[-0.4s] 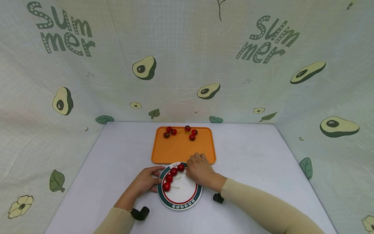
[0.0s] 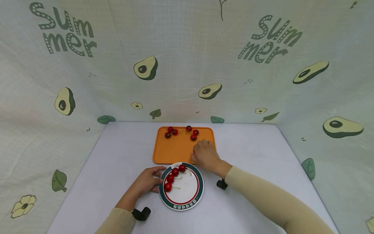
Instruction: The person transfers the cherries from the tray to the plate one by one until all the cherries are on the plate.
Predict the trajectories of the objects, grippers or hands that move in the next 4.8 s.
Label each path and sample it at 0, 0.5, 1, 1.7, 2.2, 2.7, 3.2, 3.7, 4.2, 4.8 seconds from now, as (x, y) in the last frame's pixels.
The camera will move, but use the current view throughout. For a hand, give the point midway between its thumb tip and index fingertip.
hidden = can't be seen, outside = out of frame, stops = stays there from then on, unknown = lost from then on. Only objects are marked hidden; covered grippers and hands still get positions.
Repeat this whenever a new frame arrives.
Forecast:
red cherry: (193, 137) hidden hidden hidden (205, 142) (206, 142) (206, 142) (206, 142) (204, 140) (196, 147)
right hand: (195, 156) (194, 138) (191, 138) (205, 147) (213, 144) (213, 149) (213, 150) (214, 150) (213, 148) (206, 155)

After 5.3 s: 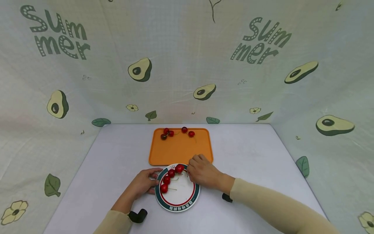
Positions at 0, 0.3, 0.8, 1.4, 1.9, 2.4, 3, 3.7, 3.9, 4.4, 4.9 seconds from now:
red cherry: (179, 168) (176, 179) (175, 184) stops
right hand: (190, 174) (188, 184) (187, 186) (186, 186) (190, 164) (200, 141) (199, 139) (199, 140) (199, 139) (202, 139) (203, 141)

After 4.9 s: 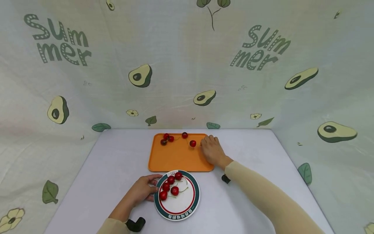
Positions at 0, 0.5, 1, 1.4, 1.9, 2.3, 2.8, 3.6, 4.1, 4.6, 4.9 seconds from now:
red cherry: (193, 144) (188, 151) (179, 174) (171, 199) (169, 204) (169, 204) (170, 200) stops
right hand: (203, 147) (199, 155) (191, 177) (183, 198) (181, 201) (181, 202) (180, 199) (193, 144) (188, 141) stops

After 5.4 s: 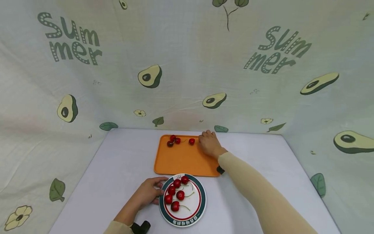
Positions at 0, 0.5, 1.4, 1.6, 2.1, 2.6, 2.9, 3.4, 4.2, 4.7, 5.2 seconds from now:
red cherry: (192, 141) (195, 141) (194, 156) (194, 161) (190, 177) (186, 186) stops
right hand: (201, 143) (204, 146) (204, 163) (205, 167) (201, 184) (198, 193) (198, 193) (197, 194) (198, 159) (193, 145) (189, 140)

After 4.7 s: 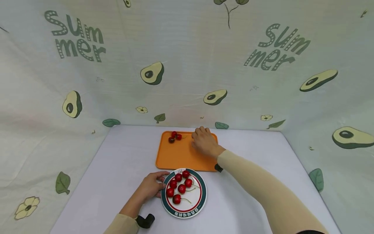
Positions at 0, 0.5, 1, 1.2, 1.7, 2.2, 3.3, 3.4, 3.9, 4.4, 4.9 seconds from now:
red cherry: (179, 136) (179, 136) (179, 136) (178, 137) (181, 136) (185, 137) (194, 143) (193, 146) (188, 169) (188, 196) (189, 196)
right hand: (194, 141) (190, 137) (186, 138) (186, 137) (188, 140) (191, 143) (201, 151) (201, 154) (198, 178) (199, 201) (199, 198)

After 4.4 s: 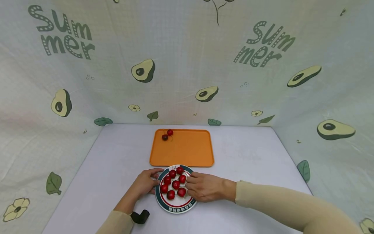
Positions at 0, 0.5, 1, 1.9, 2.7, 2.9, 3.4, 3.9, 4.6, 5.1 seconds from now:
red cherry: (170, 133) (170, 133) (170, 133) (170, 133) (170, 133) (170, 133) (168, 133) (169, 138) (181, 144) (182, 165)
right hand: (192, 196) (192, 193) (194, 162) (178, 140) (173, 140) (175, 140) (176, 139) (180, 137) (193, 144) (193, 164)

